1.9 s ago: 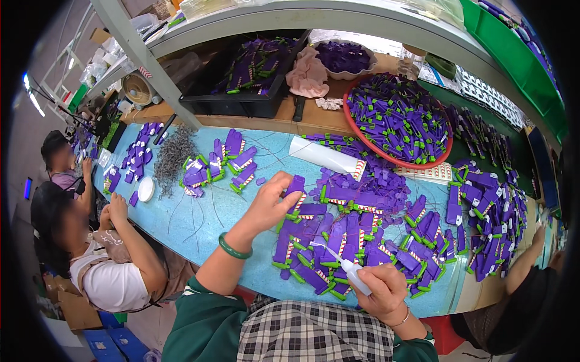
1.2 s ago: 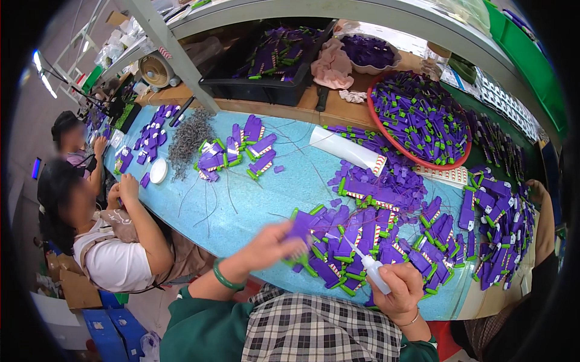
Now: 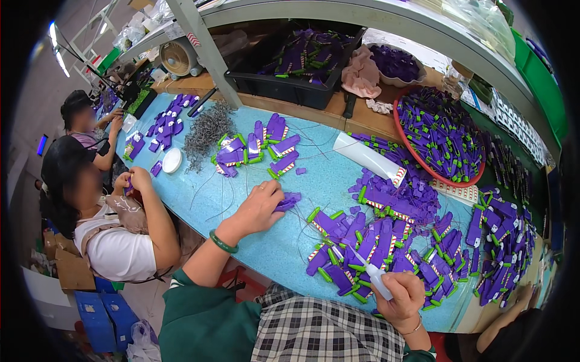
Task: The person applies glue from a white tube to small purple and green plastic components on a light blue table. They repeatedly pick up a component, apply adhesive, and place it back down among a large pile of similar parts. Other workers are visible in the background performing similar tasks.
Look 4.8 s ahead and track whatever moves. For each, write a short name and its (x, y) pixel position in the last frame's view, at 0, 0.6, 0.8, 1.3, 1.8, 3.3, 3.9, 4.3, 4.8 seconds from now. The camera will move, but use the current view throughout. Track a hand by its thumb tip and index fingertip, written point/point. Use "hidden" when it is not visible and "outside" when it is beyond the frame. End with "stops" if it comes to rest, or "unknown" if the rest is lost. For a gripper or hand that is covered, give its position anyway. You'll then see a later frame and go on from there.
small white glue bottle: (379, 281) (372, 283) (380, 279) (385, 269) (385, 269) (378, 274) (376, 277) stops
bunch of purple and green plastic parts: (285, 201) (293, 220) (340, 239) (347, 241) (347, 241) (350, 243) (353, 244) (344, 238) (345, 235)
left hand: (280, 215)/(281, 199) (302, 222)/(308, 211) (348, 241)/(358, 229) (355, 250)/(364, 239) (354, 251)/(365, 242) (355, 259)/(367, 246) (360, 255)/(365, 235) (353, 249)/(363, 230) (354, 246)/(361, 225)
right hand: (373, 283)/(384, 276) (369, 286)/(375, 280) (375, 282)/(385, 276) (380, 273)/(391, 264) (380, 273)/(389, 264) (376, 277)/(382, 270) (376, 281)/(378, 272) stops

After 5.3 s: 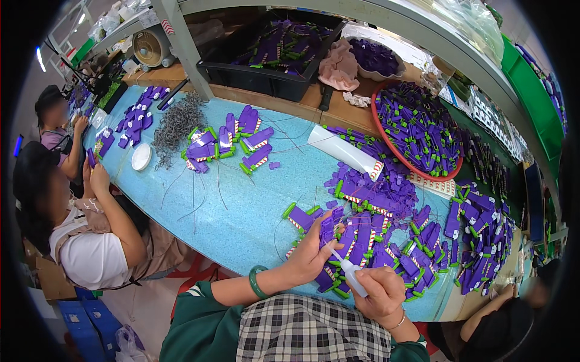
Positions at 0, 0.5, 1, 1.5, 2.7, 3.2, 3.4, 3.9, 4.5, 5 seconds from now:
small white glue bottle: (353, 277) (358, 275) (364, 279) (389, 293) (377, 288) (389, 292) (391, 290) (377, 289) (370, 272) (370, 268)
bunch of purple and green plastic parts: (328, 232) (239, 131) (226, 154) stops
bunch of purple and green plastic parts: hidden hidden (293, 194) (287, 241) (281, 245) (328, 244) (329, 234) (332, 248) stops
left hand: (334, 241)/(335, 214) (246, 132)/(237, 119) (285, 201)/(287, 191) (285, 241)/(300, 220) (285, 250)/(282, 238) (337, 267)/(338, 253) (329, 259)/(329, 245) (324, 253)/(329, 238) (336, 261)/(342, 237) (333, 263)/(338, 238)
right hand: (355, 281)/(356, 272) (357, 277)/(362, 269) (362, 280)/(370, 274) (376, 290)/(397, 293) (365, 289)/(384, 288) (382, 290)/(397, 293) (377, 290)/(399, 289) (367, 288)/(385, 286) (364, 275)/(375, 267) (363, 270)/(374, 262)

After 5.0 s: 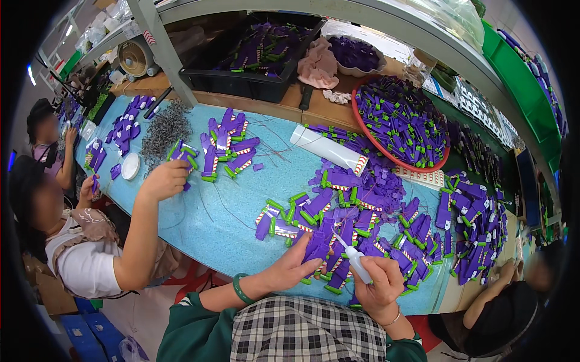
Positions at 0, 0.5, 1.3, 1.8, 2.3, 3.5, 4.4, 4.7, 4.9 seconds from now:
small white glue bottle: (358, 263) (357, 267) (351, 269) (349, 273) (348, 274) (344, 277) (348, 276) (356, 277) (354, 277)
bunch of purple and green plastic parts: (319, 243) (322, 245) (316, 244) (319, 241) (317, 237) (314, 234) (229, 133) stops
bunch of purple and green plastic parts: hidden hidden hidden hidden hidden hidden (313, 191) (310, 184) (298, 211)
left hand: (321, 261)/(325, 236) (325, 258)/(325, 237) (322, 256)/(328, 229) (323, 251)/(321, 225) (323, 251)/(321, 225) (319, 247)/(310, 221) (317, 203)/(323, 175) (312, 190)/(312, 178) (299, 218)/(296, 209)
right hand: (352, 266)/(361, 258) (351, 268)/(360, 261) (347, 271)/(353, 263) (347, 275)/(352, 267) (345, 276)/(351, 268) (341, 280)/(345, 272) (344, 277)/(352, 270) (349, 281)/(361, 274) (347, 279)/(358, 273)

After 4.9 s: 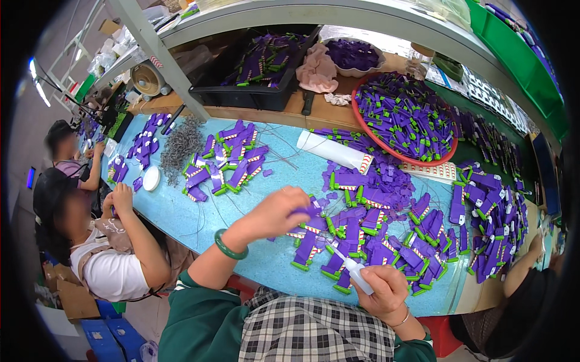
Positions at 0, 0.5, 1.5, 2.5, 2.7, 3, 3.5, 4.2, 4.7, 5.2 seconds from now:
small white glue bottle: (358, 275) (362, 276) (352, 268) (352, 267) (351, 268) (351, 269) (350, 269) (348, 272) (345, 272) (344, 275)
bunch of purple and green plastic parts: (305, 212) (277, 200) (316, 242) (325, 247) (325, 247) (315, 237) (316, 236) (314, 229) (311, 228) (316, 228)
left hand: (307, 219)/(303, 210) (279, 210)/(278, 198) (323, 259)/(330, 242) (330, 259)/(331, 244) (329, 258)/(330, 242) (323, 252)/(329, 232) (325, 252)/(327, 232) (324, 245)/(329, 230) (321, 247)/(327, 227) (325, 242)/(323, 222)
right hand: (353, 278)/(361, 271) (358, 279)/(365, 272) (351, 273)/(355, 263) (348, 273)/(353, 264) (349, 272)/(353, 262) (349, 273)/(352, 263) (349, 273)/(351, 263) (347, 276)/(350, 265) (345, 276)/(346, 266) (342, 278)/(344, 269)

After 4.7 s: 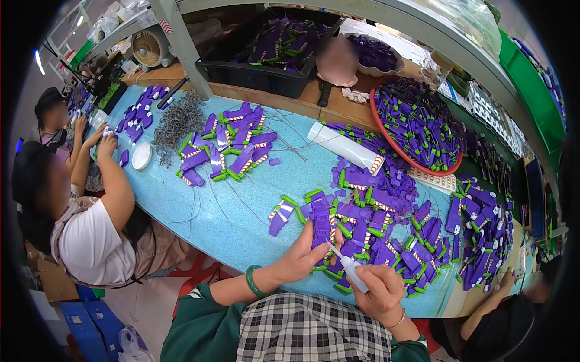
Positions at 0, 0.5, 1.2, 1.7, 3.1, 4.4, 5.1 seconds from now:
small white glue bottle: (353, 273) (353, 276) (356, 272) (358, 274) (368, 280) (360, 274) (345, 268)
bunch of purple and green plastic parts: (322, 226) (324, 225) (238, 123) (239, 124) (239, 124) (239, 124) hidden
bunch of purple and green plastic parts: hidden hidden hidden (274, 209) (259, 191) (311, 238) (337, 251)
left hand: (331, 246)/(336, 226) (331, 241)/(330, 219) (244, 132)/(229, 117) (265, 220)/(265, 209) (269, 203)/(273, 193) (318, 255)/(320, 235) (335, 272)/(343, 249)
right hand: (352, 277)/(357, 268) (349, 279)/(355, 271) (352, 276)/(359, 267) (352, 275)/(363, 269) (360, 281)/(375, 278) (354, 277)/(365, 271) (335, 270)/(348, 260)

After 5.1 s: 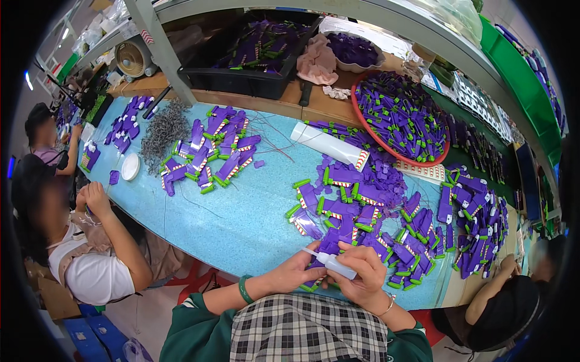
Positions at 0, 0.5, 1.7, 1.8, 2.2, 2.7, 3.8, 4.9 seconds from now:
small white glue bottle: (335, 265) (353, 264) (351, 266) (351, 266) (350, 266) (349, 269) (341, 272) (343, 272)
bunch of purple and green plastic parts: (327, 249) (314, 242) (318, 245) (317, 243) (308, 235) (310, 234) (307, 227) (223, 144)
left hand: (327, 270)/(333, 246) (318, 260)/(321, 231) (320, 259)/(318, 233) (322, 259)/(319, 233) (314, 252)/(314, 223) (316, 251)/(313, 224) (312, 247)/(311, 219) (230, 154)/(220, 140)
right hand: (326, 268)/(337, 257) (348, 266)/(358, 259) (345, 270)/(354, 261) (346, 270)/(354, 262) (345, 270)/(353, 262) (343, 272)/(353, 263) (338, 275)/(343, 267) (338, 274)/(346, 267)

